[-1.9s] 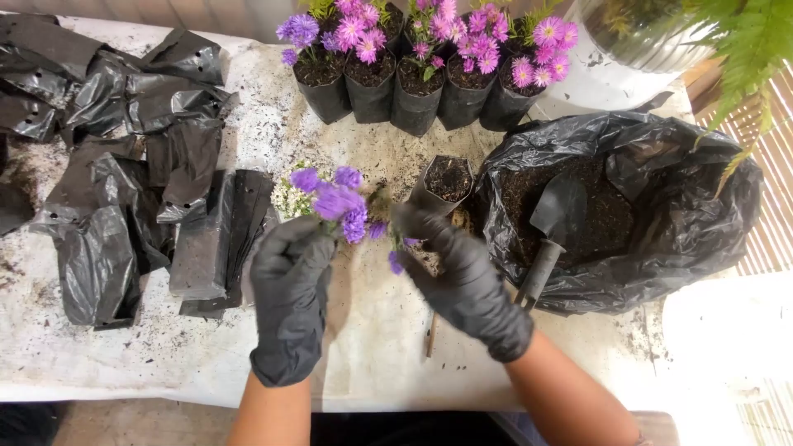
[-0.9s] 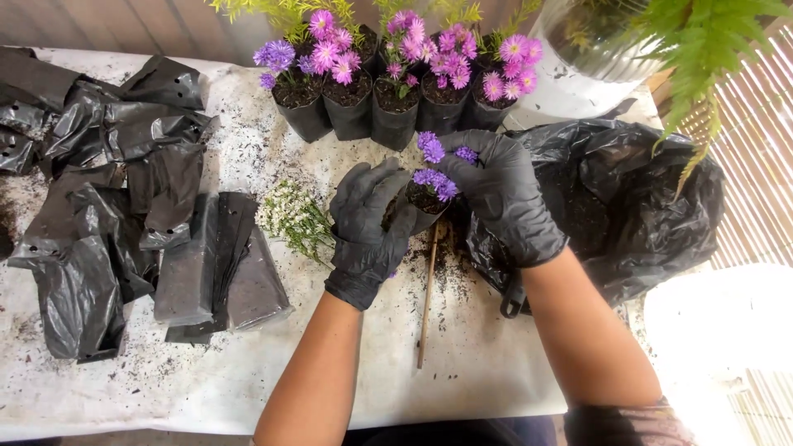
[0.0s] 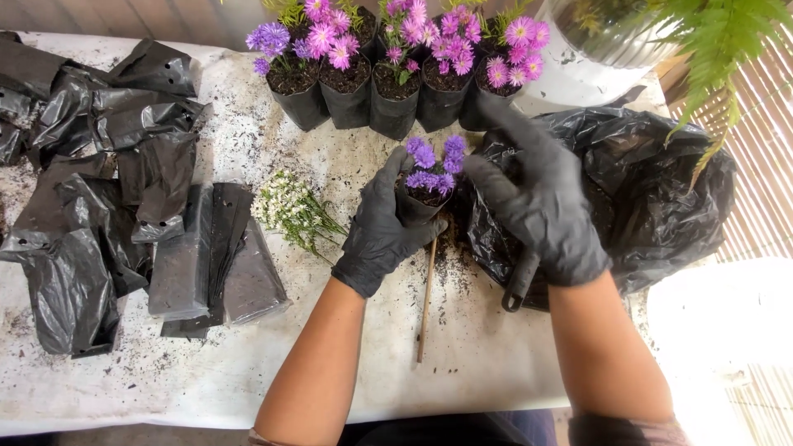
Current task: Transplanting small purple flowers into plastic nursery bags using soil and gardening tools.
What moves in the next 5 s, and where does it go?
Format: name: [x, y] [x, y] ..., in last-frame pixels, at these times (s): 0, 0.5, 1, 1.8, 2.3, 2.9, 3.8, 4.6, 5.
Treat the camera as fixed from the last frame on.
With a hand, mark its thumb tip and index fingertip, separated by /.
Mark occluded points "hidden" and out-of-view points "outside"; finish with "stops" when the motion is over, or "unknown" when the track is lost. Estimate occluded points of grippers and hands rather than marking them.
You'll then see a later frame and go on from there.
thin wooden stick: [428, 290] [432, 287] [582, 190] [617, 222] [568, 237] [549, 242] [552, 238] [543, 236] [552, 238]
left hand: [443, 226]/[400, 148] [442, 137]/[454, 113] [427, 135]/[454, 135] [405, 142]/[429, 121] [400, 143]/[427, 126] [399, 143]/[428, 131] [395, 151]/[425, 142] [442, 176]/[425, 146] [453, 186]/[425, 160]
right hand: [457, 152]/[478, 100] [426, 341]/[417, 321] [646, 207]/[660, 194] [662, 229]/[646, 222] [615, 248]/[643, 228] [590, 254]/[580, 240] [592, 248]/[585, 238] [578, 249]/[554, 237] [583, 251]/[559, 240]

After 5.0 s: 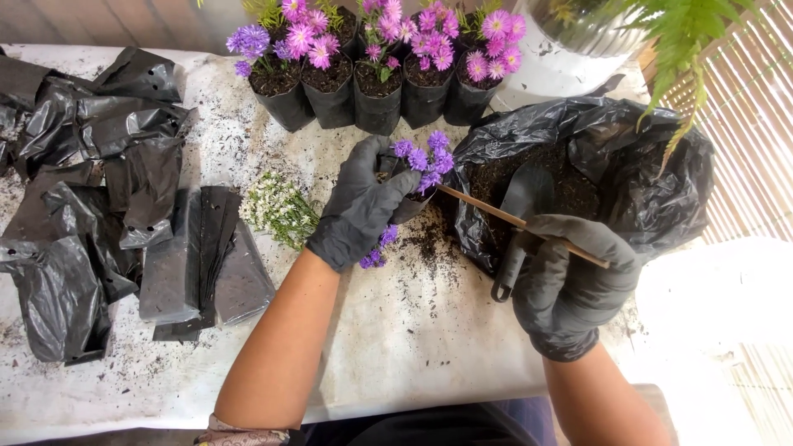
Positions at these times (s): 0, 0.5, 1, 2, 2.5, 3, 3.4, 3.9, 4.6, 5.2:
purple flower sprigs: [425, 161] [425, 159] [421, 162] [278, 87] [284, 92] [286, 87] stops
soil-filled black nursery bag: [410, 199] [408, 195] [403, 193] [287, 121] [294, 126] [295, 126] [302, 132] stops
thin wooden stick: [518, 223] [502, 206] [569, 250] [525, 236] [523, 231] [513, 234] [517, 238] [447, 227] [453, 240] [453, 240]
empty black nursery bag: [152, 192] [152, 192] [152, 192] [152, 192] [152, 192] [152, 192] [152, 192] [152, 155] [439, 171] [466, 167]
left hand: [431, 179]/[404, 154] [412, 189]/[403, 162] [424, 210]/[395, 153] [310, 117]/[282, 87] [325, 127]/[269, 97] [321, 129]/[271, 103] [245, 166]/[186, 140] [164, 182]/[156, 165] [425, 217]/[406, 197] [425, 219]/[408, 231]
right hand: [548, 234]/[528, 226] [532, 209]/[515, 207] [590, 252]/[568, 238] [572, 247]/[559, 232] [568, 241]/[542, 228] [550, 250]/[550, 242] [548, 253]/[534, 247] [433, 280]/[430, 252] [447, 210]/[445, 193] [479, 215]/[482, 205]

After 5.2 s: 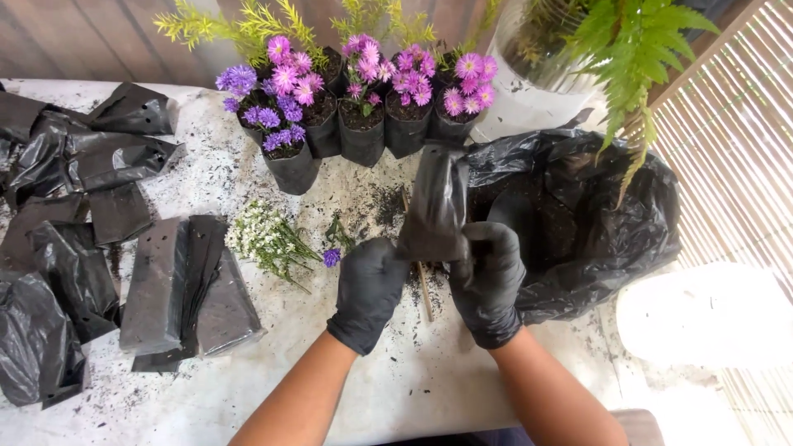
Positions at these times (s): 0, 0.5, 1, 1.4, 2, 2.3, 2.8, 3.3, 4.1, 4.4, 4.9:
empty black nursery bag: [436, 204] [405, 217] [399, 222] [399, 216] [409, 212] [404, 210] [411, 222] [413, 227] [416, 217] [406, 209] [402, 203]
left hand: [408, 249]/[392, 261] [383, 237]/[373, 248] [387, 246]/[382, 238] [378, 242]/[374, 261] [378, 241]/[367, 265] [384, 222]/[364, 236] [400, 242]/[399, 230] [382, 219]/[414, 228] [404, 240]/[393, 234] [383, 234]/[377, 237] [392, 238]/[390, 233]
right hand: [459, 245]/[461, 236] [432, 249]/[423, 237] [431, 249]/[423, 239] [432, 242]/[432, 236] [446, 235]/[449, 233] [425, 234]/[434, 225] [445, 224]/[440, 227] [446, 229]/[435, 231] [412, 256]/[431, 240] [437, 230]/[462, 237] [434, 249]/[428, 234]

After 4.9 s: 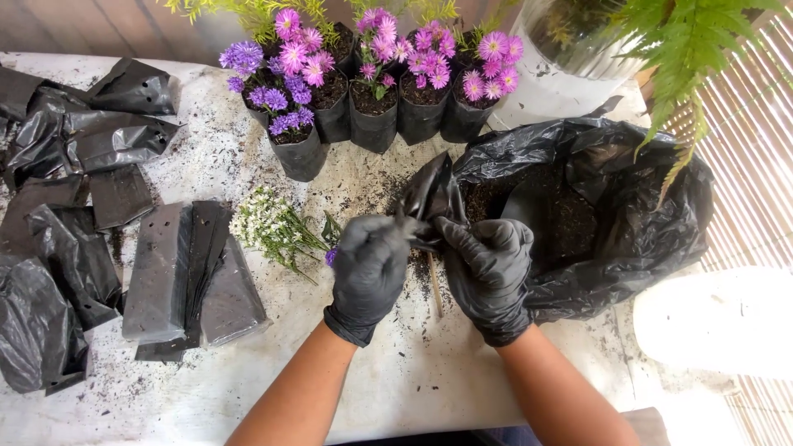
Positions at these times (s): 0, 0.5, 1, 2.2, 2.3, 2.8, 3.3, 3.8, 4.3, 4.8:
empty black nursery bag: [430, 201] [424, 208] [426, 201] [429, 208] [427, 211] [426, 216] [414, 213] [422, 213] [420, 214] [413, 211]
left hand: [408, 231]/[407, 226] [392, 228]/[391, 230] [395, 219]/[380, 228] [402, 240]/[414, 222] [409, 238]/[420, 222] [408, 250]/[408, 243] [407, 247]/[414, 234] [405, 248]/[415, 238] [404, 243]/[413, 229] [408, 245]/[406, 235]
right hand: [453, 244]/[447, 228] [450, 241]/[448, 237] [459, 231]/[463, 228] [458, 228]/[462, 223] [455, 233]/[456, 230] [463, 247]/[453, 236] [454, 233]/[454, 232] [456, 241]/[455, 228] [462, 238]/[461, 227] [453, 233]/[455, 222]

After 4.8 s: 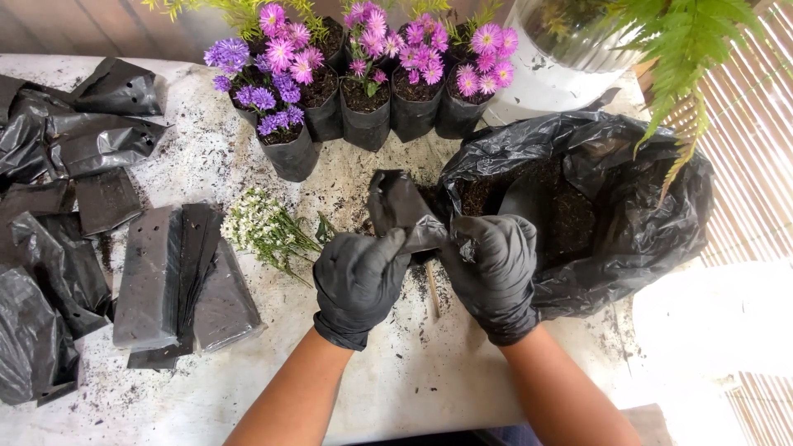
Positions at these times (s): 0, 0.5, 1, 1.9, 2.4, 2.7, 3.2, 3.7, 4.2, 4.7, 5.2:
empty black nursery bag: [405, 212] [415, 212] [416, 210] [416, 219] [418, 213] [420, 219] [421, 216] [405, 209] [412, 207] [396, 231] [296, 193]
left hand: [401, 246]/[399, 236] [394, 244]/[394, 228] [390, 246]/[390, 226] [418, 262]/[411, 245] [419, 250]/[418, 245] [408, 262]/[407, 258] [410, 262]/[411, 253] [397, 247]/[382, 256] [411, 247]/[379, 231] [410, 233]/[372, 189] [343, 218]/[305, 195]
right hand: [447, 233]/[448, 223] [444, 233]/[449, 230] [455, 240]/[451, 227] [453, 260]/[452, 243] [443, 244]/[445, 247] [436, 263]/[450, 250] [451, 263]/[448, 249] [450, 229]/[456, 225] [461, 233]/[459, 232] [435, 259]/[432, 229] [491, 286]/[480, 262]

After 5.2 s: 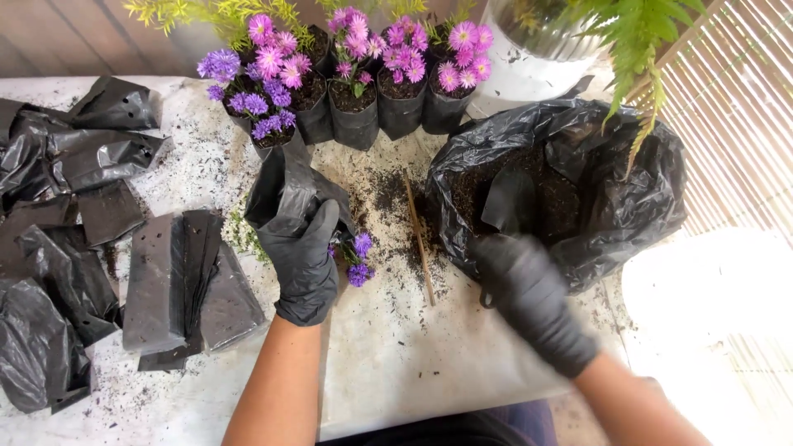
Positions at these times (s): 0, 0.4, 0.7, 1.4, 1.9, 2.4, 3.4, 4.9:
empty black nursery bag: [292, 192] [271, 198] [276, 198] [296, 198] [387, 205] [405, 201] [405, 201] [414, 226]
black garden trowel: [506, 221] [506, 221] [506, 221] [506, 221] [524, 220] [709, 269] [584, 299] [582, 268]
large black plastic bag of soil: [555, 195] [555, 195] [555, 195] [547, 198] [554, 194] [562, 185] [579, 215] [566, 208]
left hand: [339, 214]/[301, 194] [318, 186]/[282, 173] [333, 206]/[296, 189] [335, 209]/[290, 177] [427, 233]/[370, 169] [523, 212]/[516, 202] [507, 156]/[516, 129] [380, 210]/[387, 186]
right hand: [484, 270]/[472, 248] [447, 280]/[448, 244] [443, 242]/[447, 206] [579, 133]/[582, 154] [529, 277]/[515, 247] [756, 363]/[792, 315] [604, 348]/[625, 338] [612, 293]/[601, 276]

